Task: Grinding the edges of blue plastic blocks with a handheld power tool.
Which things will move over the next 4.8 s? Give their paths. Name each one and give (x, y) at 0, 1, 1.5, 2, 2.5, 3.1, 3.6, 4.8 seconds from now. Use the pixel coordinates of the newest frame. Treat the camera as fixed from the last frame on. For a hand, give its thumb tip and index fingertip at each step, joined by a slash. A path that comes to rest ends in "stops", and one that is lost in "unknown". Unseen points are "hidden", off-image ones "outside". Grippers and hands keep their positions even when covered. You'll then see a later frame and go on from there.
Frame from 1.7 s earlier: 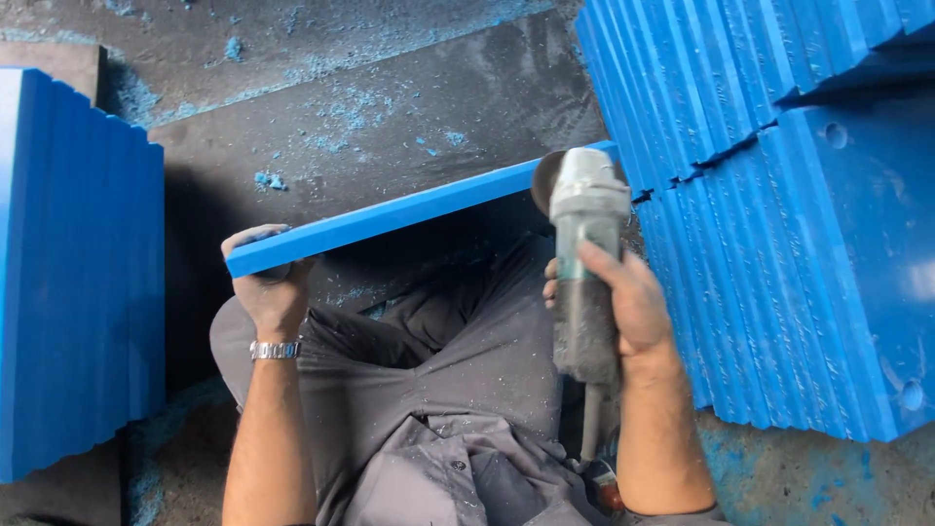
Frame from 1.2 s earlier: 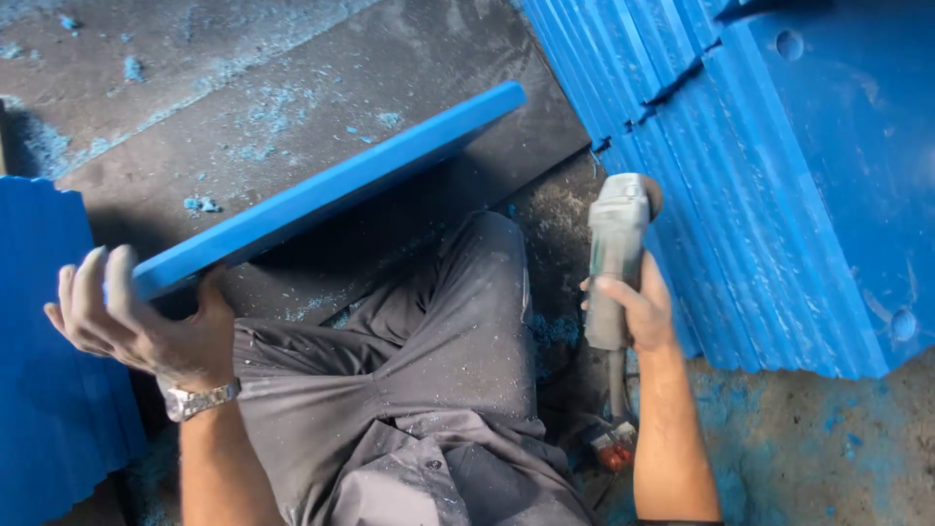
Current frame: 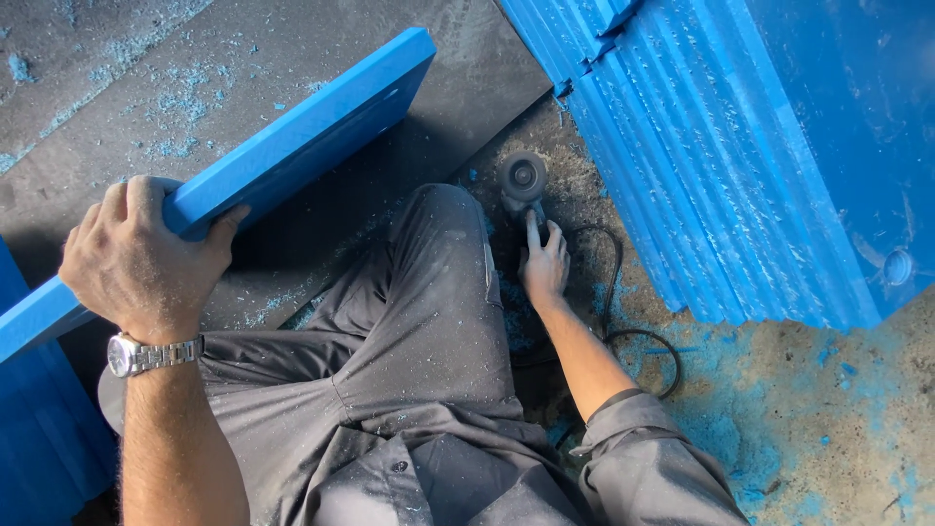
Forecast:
blue plastic block with corner holes: (234, 187) (365, 235) (349, 220) (94, 365) outside outside outside outside
blue plastic block with corner holes: (862, 131) (862, 131) hidden hidden hidden hidden hidden (812, 160)
gray and green angle grinder: (529, 212) hidden hidden hidden hidden hidden (498, 248) (498, 248)
left hand: (232, 219)/(166, 215) (236, 280)/(202, 287) (167, 305)/(186, 322) outside outside outside outside (531, 233)/(524, 214)
right hand: (528, 253)/(534, 212) (400, 243)/(401, 219) (421, 255)/(416, 213) (145, 332)/(131, 297) outside outside (43, 430)/(69, 406) (733, 331)/(800, 308)

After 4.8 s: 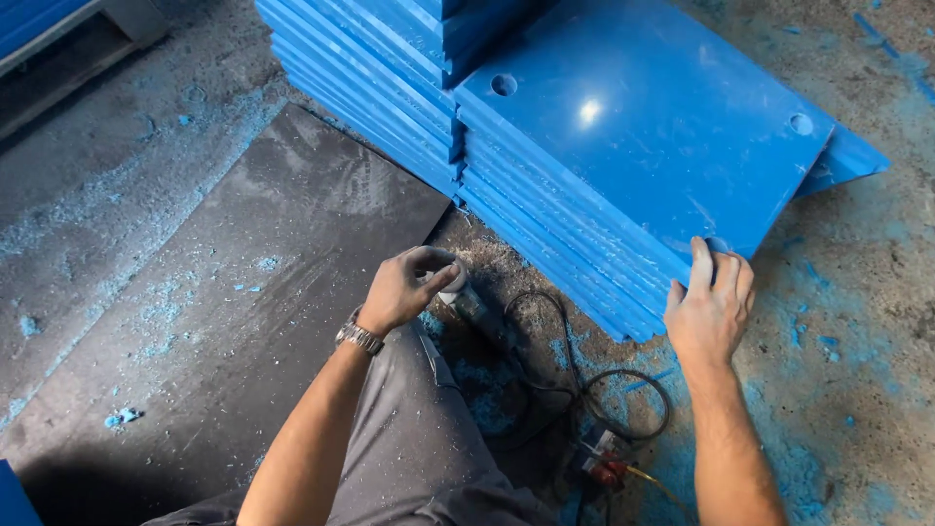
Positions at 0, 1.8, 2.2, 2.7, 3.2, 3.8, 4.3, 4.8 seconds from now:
blue plastic block with corner holes: (643, 131) (264, 302) (185, 370) (203, 384) (163, 383) (168, 380) (168, 389) (174, 383)
gray and green angle grinder: (482, 314) (482, 314) (482, 314) (482, 314) (482, 314) (466, 299) (366, 288) (344, 288)
left hand: (453, 272)/(447, 261) outside (14, 519)/outside (189, 415)/(124, 408) (212, 385)/(168, 373) (220, 379)/(174, 375) (218, 377)/(171, 373) (224, 383)/(178, 372)

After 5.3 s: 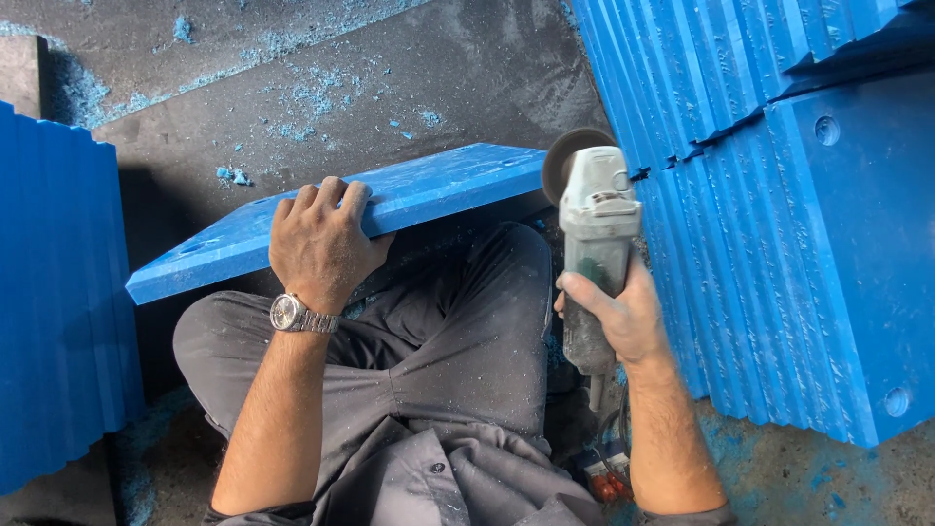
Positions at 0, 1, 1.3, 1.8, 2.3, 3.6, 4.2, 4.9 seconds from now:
blue plastic block with corner holes: (365, 207) (352, 213) (345, 209) (349, 207) (364, 205) (358, 214) (355, 207) (366, 210)
gray and green angle grinder: (596, 256) (559, 261) (567, 252) (522, 257) (358, 302) (274, 333) (311, 335) (197, 411)
left hand: (385, 232)/(360, 195) (371, 230)/(342, 195) (309, 246)/(261, 225) (232, 250)/(159, 237) (246, 261)/(183, 243) (245, 262)/(189, 243) (247, 257)/(188, 239) (240, 269)/(197, 244)
right hand: (570, 276)/(584, 245) (529, 287)/(539, 254) (545, 270)/(556, 240) (493, 286)/(504, 261) (354, 340)/(376, 287) (273, 373)/(301, 312) (302, 367)/(326, 316) (209, 457)/(229, 389)

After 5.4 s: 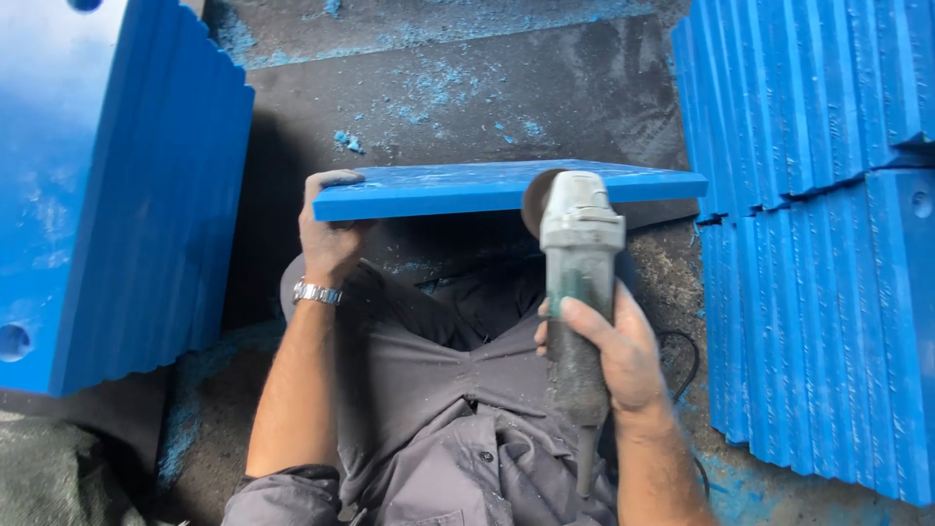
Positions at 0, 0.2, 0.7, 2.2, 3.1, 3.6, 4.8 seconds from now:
blue plastic block with corner holes: (504, 188) (498, 194) (515, 170) (530, 177) (536, 180) (523, 179) (517, 185)
gray and green angle grinder: (580, 289) (699, 286) (744, 345) (774, 295) (762, 260) (719, 262) (598, 286)
left hand: (379, 210)/(350, 178) (379, 215)/(349, 182) (517, 183)/(527, 135) (447, 204)/(415, 171) (441, 222)/(409, 189) (441, 222)/(407, 187) (439, 229)/(401, 188)
right hand: (567, 308)/(560, 280) (697, 295)/(678, 277) (748, 346)/(726, 330) (750, 318)/(748, 277) (736, 288)/(738, 249) (693, 292)/(703, 250) (577, 329)/(594, 273)

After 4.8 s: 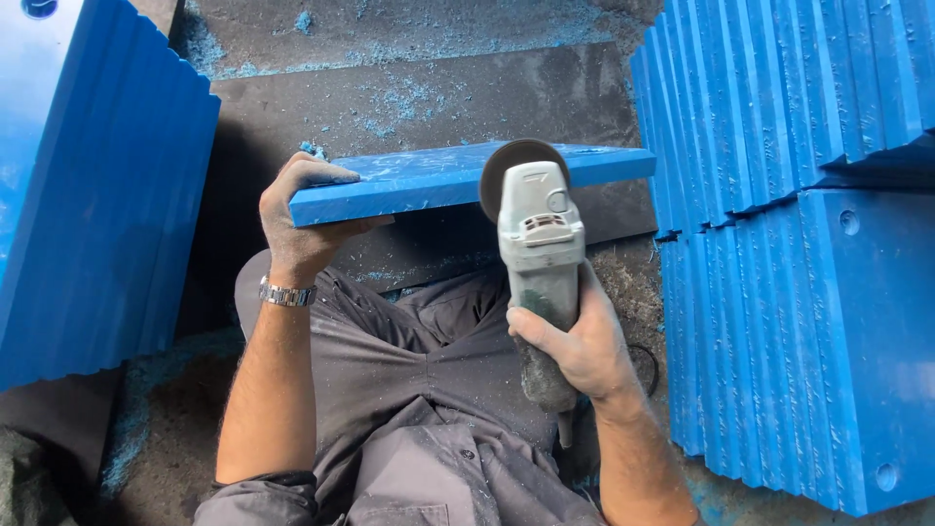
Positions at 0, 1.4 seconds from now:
gray and green angle grinder: (542, 275) (452, 290)
left hand: (390, 217)/(351, 175) (371, 214)/(335, 186)
right hand: (520, 316)/(539, 263) (418, 340)/(439, 278)

